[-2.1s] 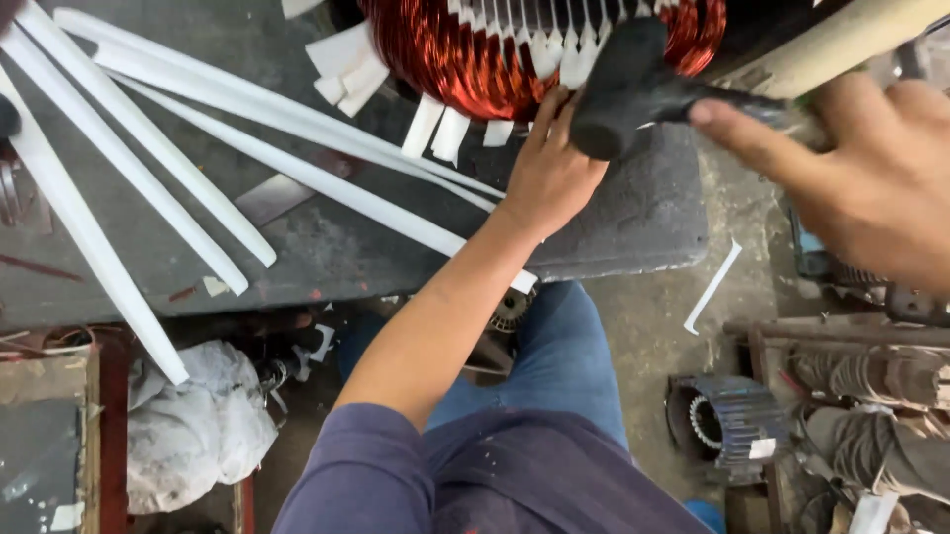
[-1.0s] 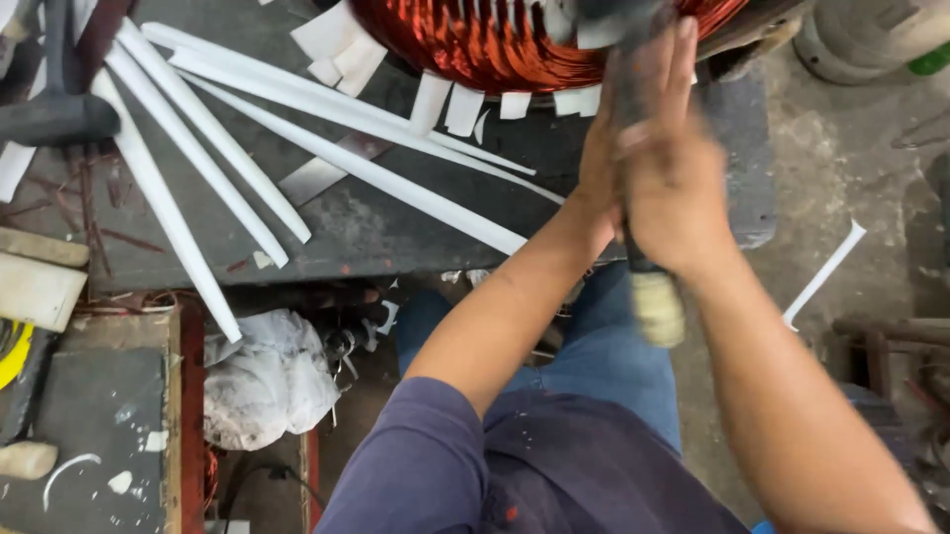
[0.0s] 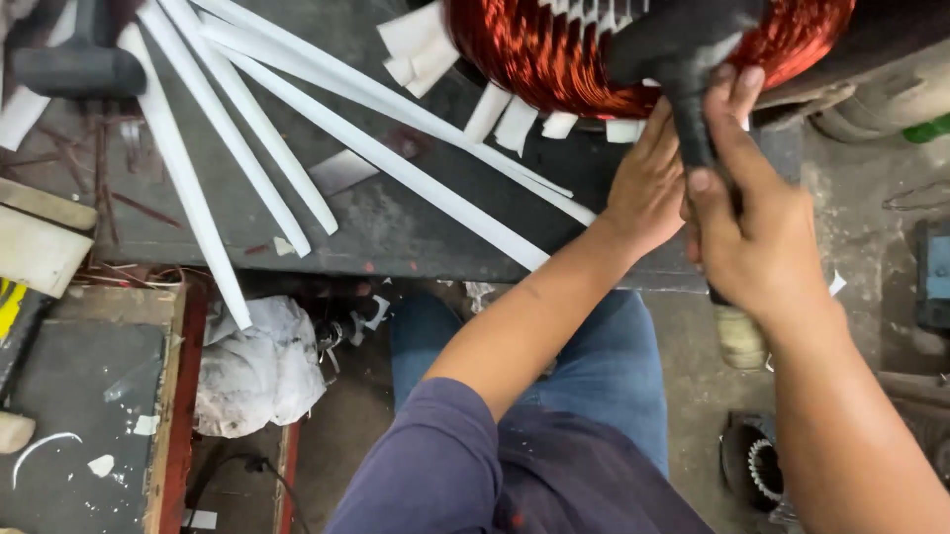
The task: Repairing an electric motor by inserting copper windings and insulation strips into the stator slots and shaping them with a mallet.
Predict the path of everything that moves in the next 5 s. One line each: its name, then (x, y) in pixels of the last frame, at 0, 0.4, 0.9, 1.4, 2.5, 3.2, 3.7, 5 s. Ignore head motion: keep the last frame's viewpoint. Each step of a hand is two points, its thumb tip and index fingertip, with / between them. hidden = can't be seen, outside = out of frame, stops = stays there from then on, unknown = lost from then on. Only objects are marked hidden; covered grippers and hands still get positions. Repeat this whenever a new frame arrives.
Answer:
black rubber mallet with taped handle: (698, 148) (728, 129) (653, 136) (695, 133) (747, 151) (737, 189) (877, 50) (751, 255)
left hand: (720, 141)/(733, 79) (698, 124)/(740, 68) (696, 122)/(733, 73) (724, 140)/(748, 87) (586, 123)/(627, 70) (645, 89)/(636, 71) (668, 85)/(643, 73) (511, 258)/(487, 207)
right hand: (697, 160)/(716, 79) (673, 184)/(707, 99) (665, 195)/(675, 106) (706, 214)/(718, 157) (752, 204)/(747, 121) (811, 221)/(728, 173) (907, 116)/(808, 48) (749, 272)/(730, 227)

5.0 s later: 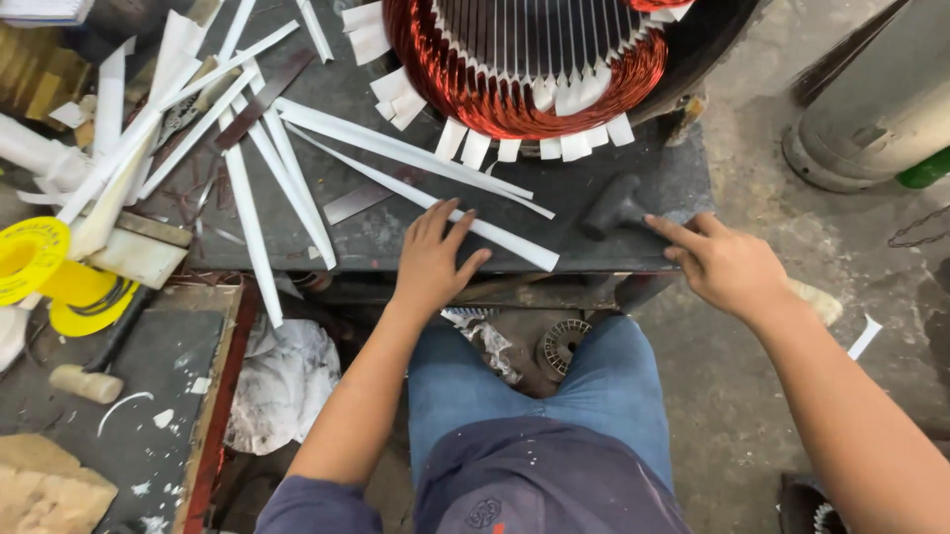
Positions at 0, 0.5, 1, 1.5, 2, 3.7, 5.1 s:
black rubber mallet with taped handle: (675, 240) (582, 170) (577, 152) (587, 133) (607, 146) (570, 134) (695, 94)
left hand: (486, 250)/(468, 214) (609, 172)/(595, 126) (606, 156)/(601, 117) (594, 153)/(596, 114) (600, 157)/(593, 119) (612, 161)/(611, 111) (535, 143)/(525, 103)
right hand: (676, 254)/(655, 220) (576, 171)/(602, 106) (585, 160)/(591, 98) (589, 146)/(604, 91) (600, 153)/(620, 94) (569, 161)/(582, 88) (664, 153)/(685, 91)

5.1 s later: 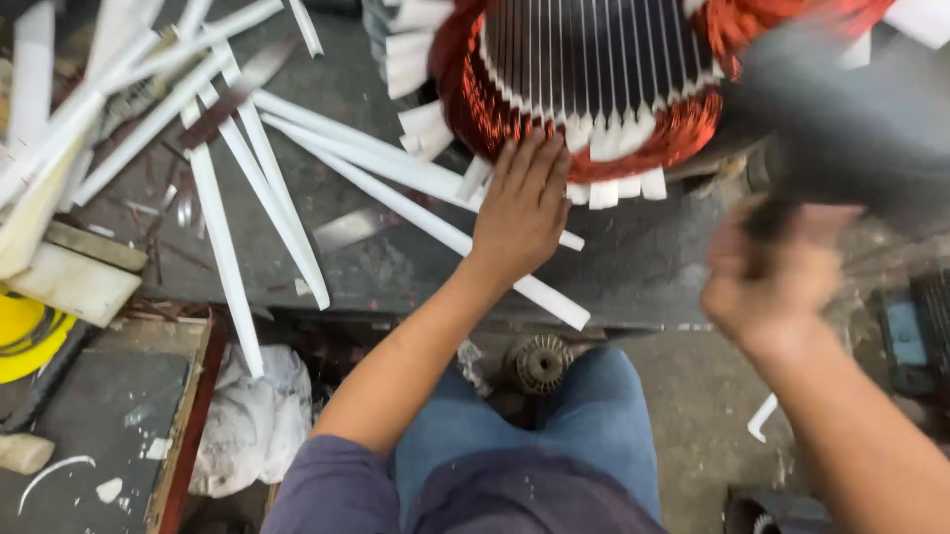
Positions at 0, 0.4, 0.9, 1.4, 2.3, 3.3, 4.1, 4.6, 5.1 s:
black rubber mallet with taped handle: (787, 193) (730, 201) (705, 221) (739, 222) (712, 255) (685, 266) (677, 273) (667, 268) (676, 266)
left hand: (573, 196)/(568, 153) (609, 182)/(593, 158) (617, 190)/(588, 154) (627, 181)/(605, 168) (693, 167)/(678, 122) (509, 286)/(503, 266) (426, 249)/(416, 228) (305, 267)/(275, 242) (452, 233)/(446, 210)
right hand: (732, 241)/(785, 195) (710, 245)/(713, 175) (754, 235)/(684, 207) (761, 259)/(701, 202) (666, 272)/(656, 251) (675, 268)/(667, 235) (632, 248)/(620, 239) (642, 249)/(628, 242) (639, 250)/(625, 250)

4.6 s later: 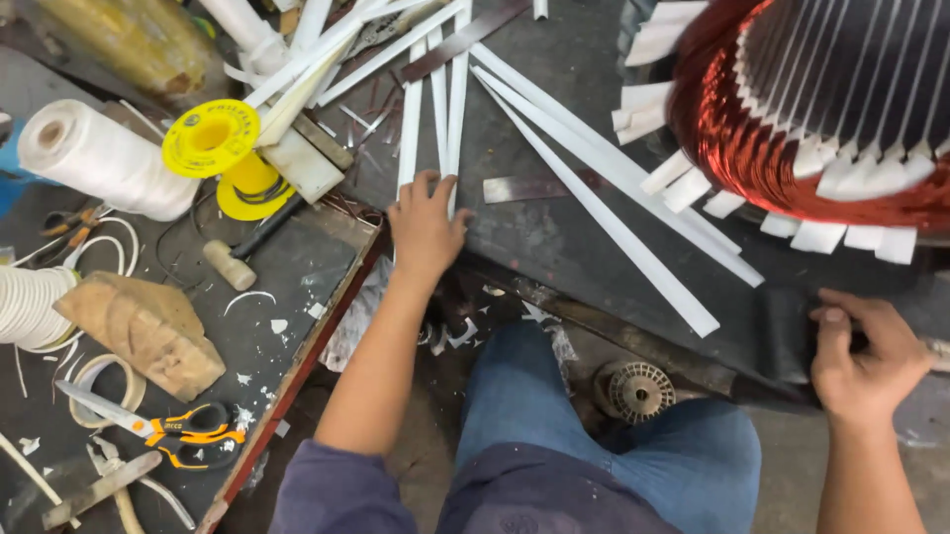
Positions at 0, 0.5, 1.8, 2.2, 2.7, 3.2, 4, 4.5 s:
black rubber mallet with taped handle: (868, 344) (884, 345) (904, 331) (915, 332) (902, 334) stops
left hand: (472, 211)/(456, 181) (623, 221)/(626, 197) (642, 238)/(630, 194) (636, 224)/(627, 184) (629, 218)/(620, 180) (629, 215)/(619, 180) (629, 218)/(614, 183) (627, 224)/(611, 188)

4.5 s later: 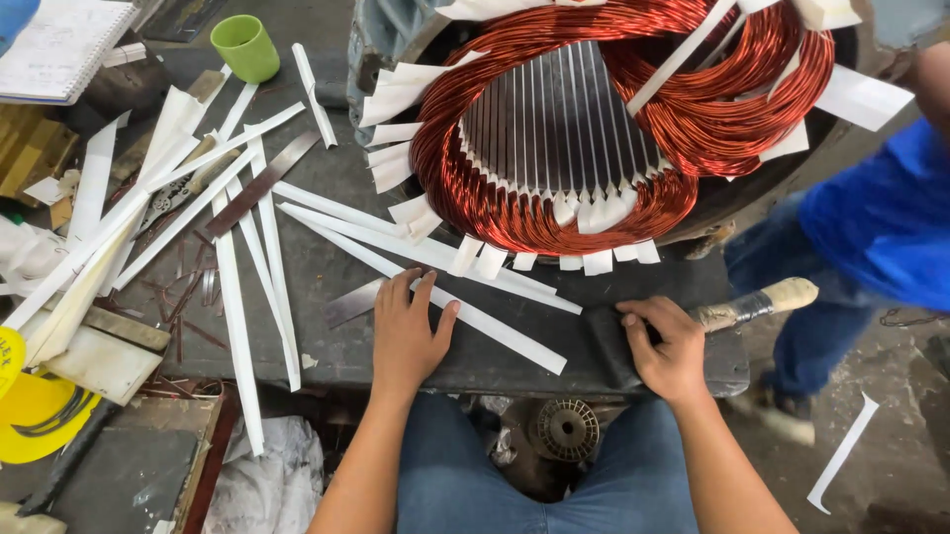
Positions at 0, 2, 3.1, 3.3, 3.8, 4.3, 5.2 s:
black rubber mallet with taped handle: (683, 323) hidden hidden (635, 331) (776, 405) (810, 429) (717, 270)
long flat dark brown strip: (263, 184) (263, 184) (263, 184) (263, 184) (251, 194) (433, 317) (577, 214)
left hand: (457, 305)/(434, 278) (133, 448)/(115, 432) (159, 425)/(138, 419) (194, 346)/(178, 334) (242, 221)/(227, 217) (398, 419)/(392, 379) (572, 322)/(556, 248)

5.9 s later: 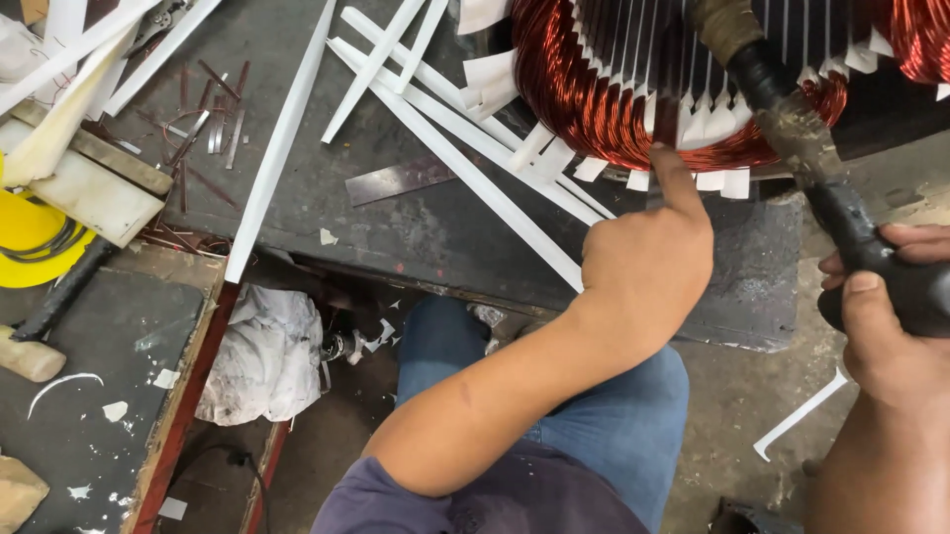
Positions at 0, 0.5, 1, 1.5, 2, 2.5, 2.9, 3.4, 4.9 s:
black rubber mallet with taped handle: (831, 193) (840, 183) (802, 188) (800, 195) (798, 179) (781, 170) (794, 69) (822, 11) (825, 218)
long flat dark brown strip: (668, 101) (670, 102) (686, 117) (673, 102) (666, 113) (671, 70) outside hidden (684, 134)
left hand: (662, 240)/(657, 151) (650, 246)/(653, 156) (676, 268)/(669, 178) (665, 252)/(656, 157) (651, 256)/(649, 168) (667, 188)/(661, 114) (696, 68)/(695, 45) (681, 26)/outside (670, 276)/(676, 178)
right hand: (867, 270)/(905, 253) (858, 277)/(902, 257) (818, 269)/(860, 273) (831, 266)/(868, 261) (806, 257)/(851, 258) (797, 240)/(840, 247) (806, 139)/(844, 116) (786, 62)/(813, 55) (860, 300)/(895, 288)

